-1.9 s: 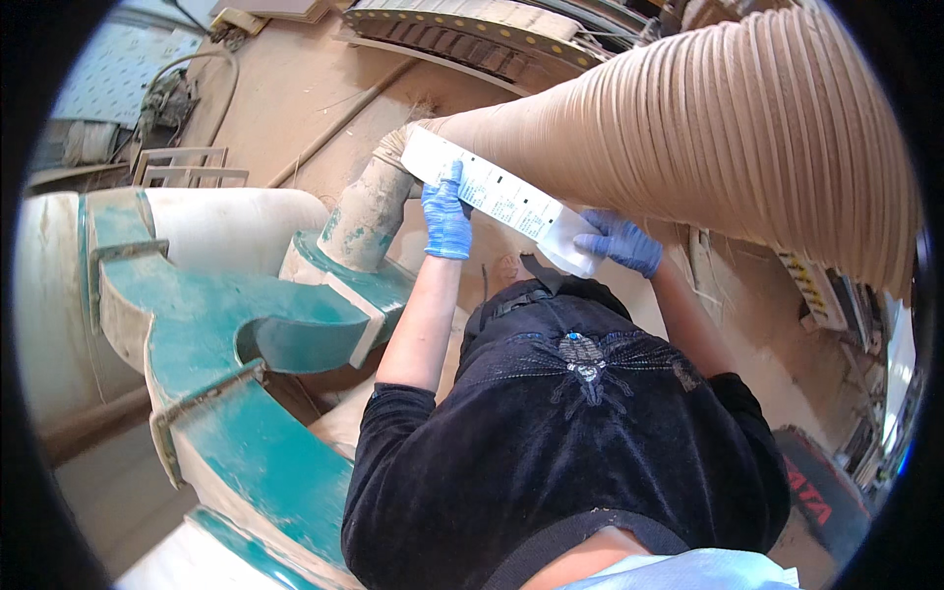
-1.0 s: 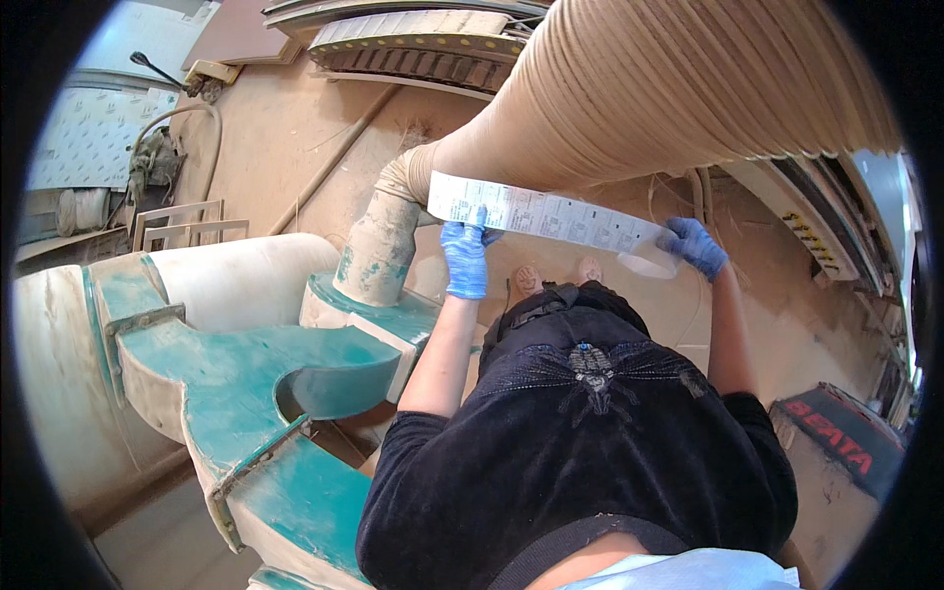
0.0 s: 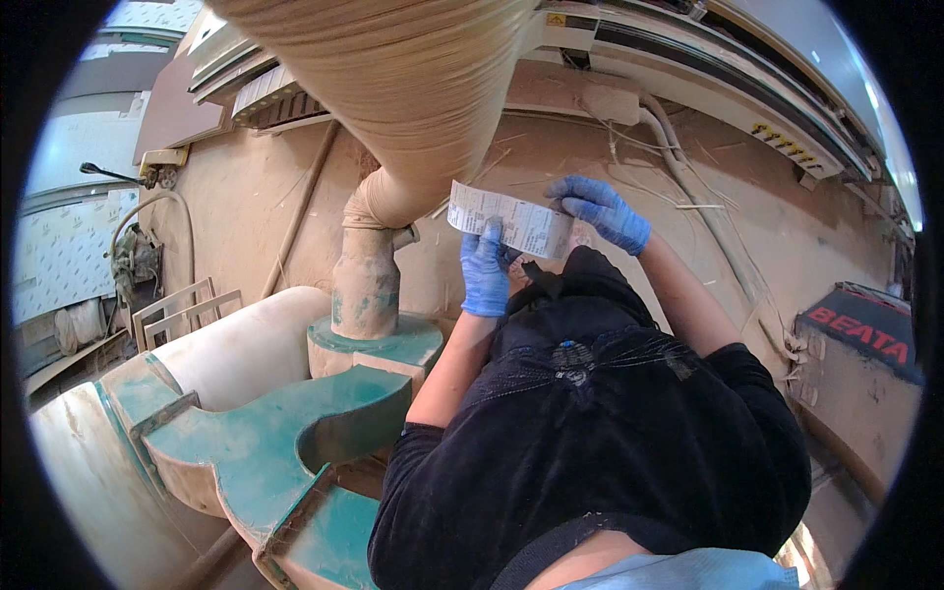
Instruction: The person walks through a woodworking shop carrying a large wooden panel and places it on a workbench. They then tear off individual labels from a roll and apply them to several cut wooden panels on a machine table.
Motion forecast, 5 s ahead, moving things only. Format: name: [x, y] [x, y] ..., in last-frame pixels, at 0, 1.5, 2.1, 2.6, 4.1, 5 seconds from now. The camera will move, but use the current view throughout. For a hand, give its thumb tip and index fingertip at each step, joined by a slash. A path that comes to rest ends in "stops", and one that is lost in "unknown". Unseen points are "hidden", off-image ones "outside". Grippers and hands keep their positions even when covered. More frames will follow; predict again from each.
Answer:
long white label strip: [510, 223] [616, 91] [556, 54] [587, 72] [641, 105] [508, 171]
left hand: [492, 223]/[492, 209] [625, 101]/[605, 90] [549, 59]/[535, 56] [558, 68]/[530, 64] [535, 88]/[519, 84] [514, 177]/[496, 174]
right hand: [566, 205]/[549, 195] [648, 81]/[628, 67] [596, 28]/[573, 33] [633, 69]/[614, 55] [714, 115]/[699, 100] [535, 150]/[507, 135]

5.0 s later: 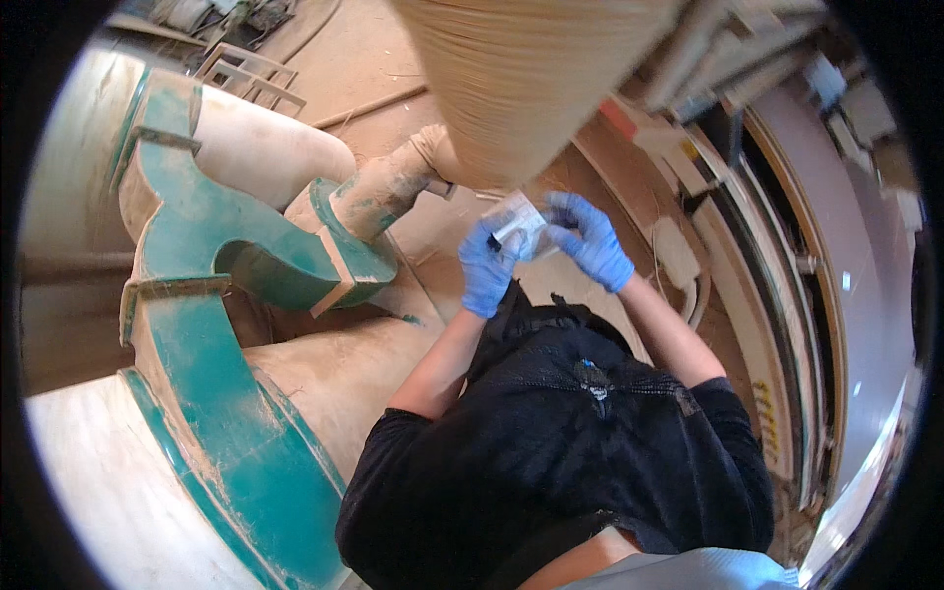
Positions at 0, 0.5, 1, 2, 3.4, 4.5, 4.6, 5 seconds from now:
long white label strip: [519, 227] [390, 156] [357, 121] [438, 75] [445, 84] [556, 319] [562, 332] [613, 326]
long wooden stick: hidden hidden outside outside outside [552, 422] [569, 442] [565, 467]
small white label: hidden hidden [352, 67] outside stops
left hand: [519, 235]/[511, 220] [388, 145]/[393, 149] [330, 116]/[337, 116] [425, 62]/[427, 70] [441, 74]/[443, 80] [567, 310]/[568, 308] [577, 310]/[577, 307] [623, 312]/[623, 315]
right hand: [550, 233]/[546, 204] [398, 158]/[398, 150] [374, 65]/[374, 63] outside [513, 5]/[515, 2] [550, 467]/[558, 478] [556, 459]/[563, 469] [568, 471]/[574, 480]

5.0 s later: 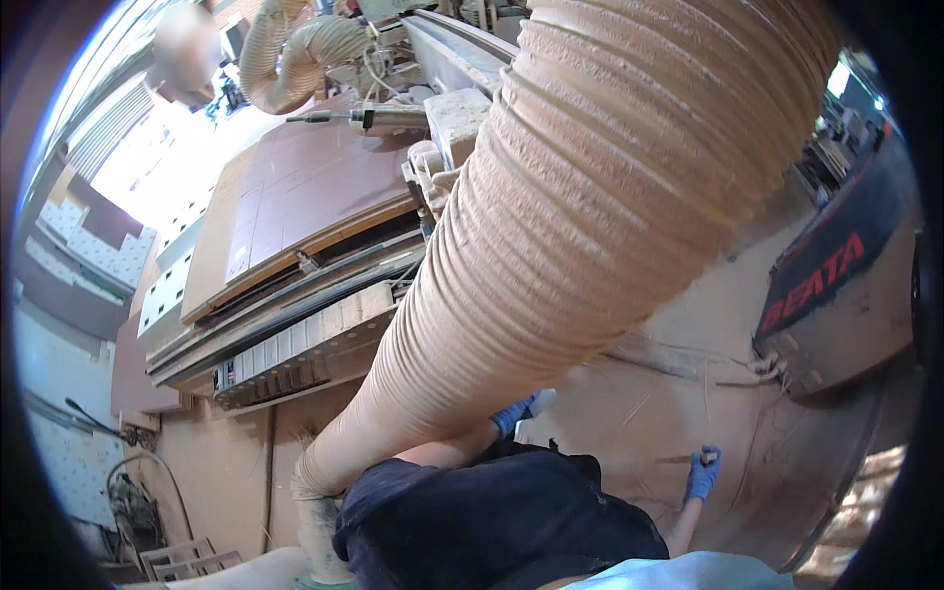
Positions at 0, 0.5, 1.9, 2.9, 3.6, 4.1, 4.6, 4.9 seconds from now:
long white label strip: [541, 401] [575, 323] [698, 314] [689, 360] [744, 336] [717, 344] [780, 405] [788, 426]
long wooden stick: [687, 459] [685, 380] [631, 425] [568, 479] [681, 417] [622, 490] [736, 568] outside
left hand: [528, 389]/[533, 388] [581, 325]/[580, 320] [690, 294]/[672, 264] [678, 354]/[687, 351] [721, 306]/[698, 276] [636, 310]/[620, 290] [706, 493]/[723, 407] [765, 444]/[755, 424]
right hand: [694, 453]/[705, 445] [672, 387]/[677, 378] [722, 354]/[712, 342] [712, 361]/[707, 349] [793, 367]/[789, 351] [783, 361]/[779, 349] [817, 361]/[815, 351] [823, 378]/[815, 371]

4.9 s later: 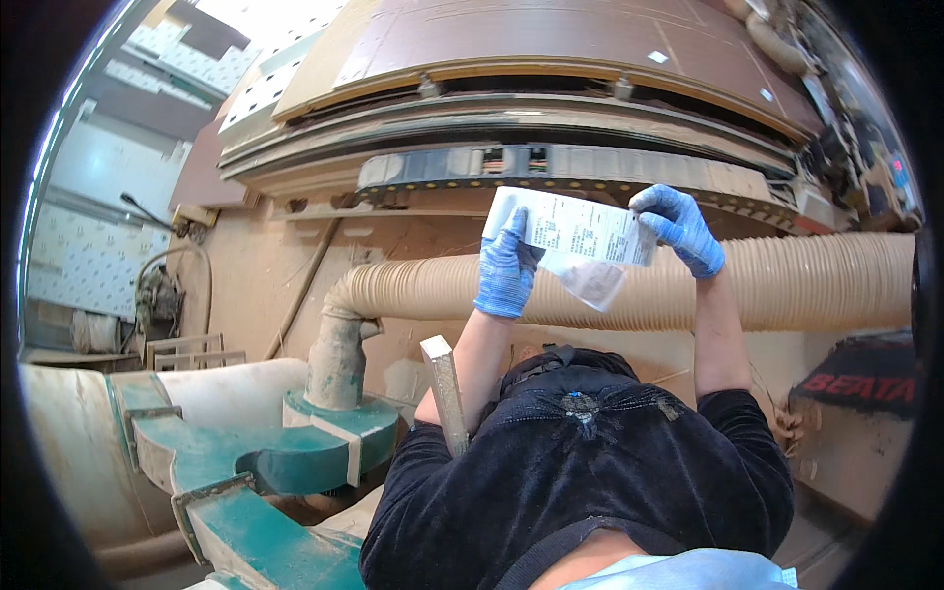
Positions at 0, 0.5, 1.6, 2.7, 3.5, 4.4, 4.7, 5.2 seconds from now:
long white label strip: [568, 233] [463, 198] [489, 124] [517, 96] [569, 97] [573, 121] [572, 120] [591, 115]
long wooden stick: [448, 398] [408, 355] [447, 143] [452, 174] [495, 176] [541, 129] [535, 134] [490, 171]
small white label: hidden [478, 203] [540, 2] hidden [536, 7] stops
small white label: hidden hidden hidden hidden [579, 34] [655, 19] [653, 12] outside
left hand: [518, 216]/[523, 201] [459, 191]/[466, 183] [489, 120]/[485, 128] [492, 89]/[496, 92] [554, 91]/[559, 94] [565, 111]/[559, 120] [566, 112]/[562, 121] [594, 112]/[593, 114]
right hand: [645, 221]/[633, 207] [486, 189]/[469, 176] [546, 1]/[550, 0] [541, 73]/[530, 93] [589, 97]/[587, 92] [663, 23]/[666, 20] [636, 23]/[651, 21] [586, 107]/[586, 103]

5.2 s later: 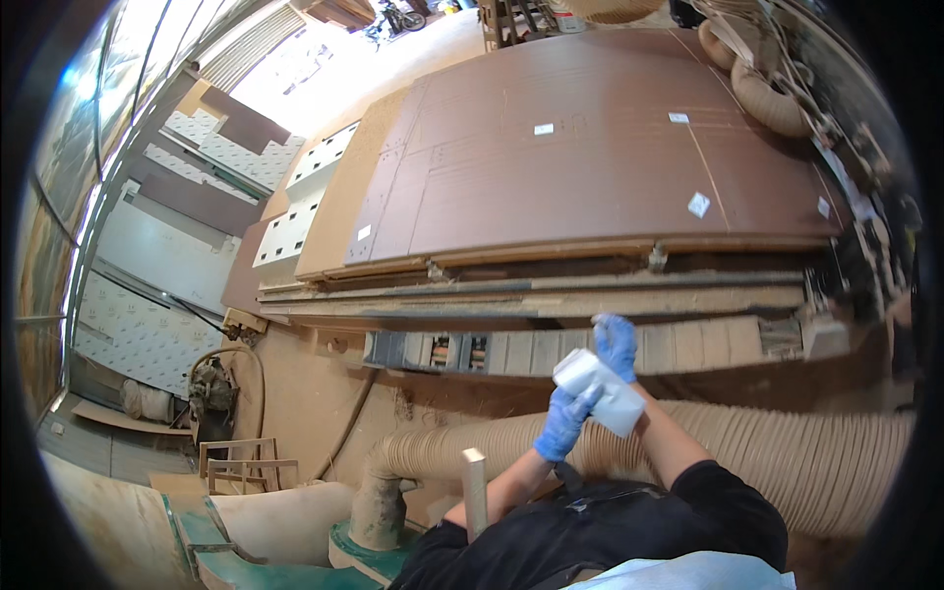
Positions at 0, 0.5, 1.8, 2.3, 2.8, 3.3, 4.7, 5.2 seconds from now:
long white label strip: [596, 386] [636, 585] [790, 461] [856, 261] [796, 250] [864, 224] hidden hidden
long wooden stick: [475, 496] [468, 565] [880, 423] [886, 315] [895, 201] hidden hidden hidden
left hand: [599, 389]/[600, 378] outside [785, 457]/[779, 457] [859, 248]/[854, 245] [802, 253]/[797, 259] [866, 219]/[863, 223] unknown
right hand: [599, 332]/[599, 324] [621, 575]/[618, 557] [875, 434]/[873, 404] [912, 308]/[909, 309] unknown

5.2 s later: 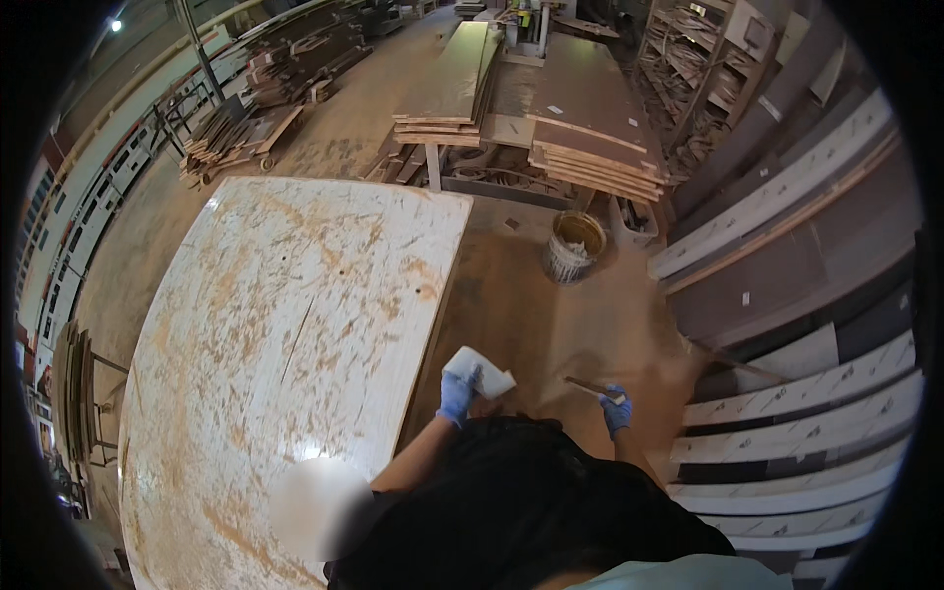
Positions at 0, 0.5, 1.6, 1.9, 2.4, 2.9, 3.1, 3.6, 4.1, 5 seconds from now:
long white label strip: [478, 370] [492, 223] [422, 230] [414, 242] [342, 268] [233, 253] [225, 253] [222, 255] [180, 302] [143, 429]
long wooden stick: [594, 389] [590, 263] [423, 170] [387, 167] [341, 168] [285, 162] [262, 161] [208, 191] [189, 226] [128, 356]
left hand: [480, 368]/[472, 361] [483, 213]/[476, 212] [403, 232]/[398, 243] [398, 252]/[396, 265] [342, 274]/[348, 284] [228, 248]/[231, 260] [220, 248]/[223, 258] [218, 254]/[221, 260] [171, 303]/[180, 310] [136, 438]/[144, 445]
right hand: [600, 392]/[607, 384] [604, 263]/[607, 255] [420, 164]/[415, 162] [386, 164]/[383, 161] [340, 161]/[337, 157] [280, 150]/[282, 150] [254, 152]/[255, 152] [206, 193]/[203, 194] [193, 226]/[191, 229] [130, 356]/[129, 361]

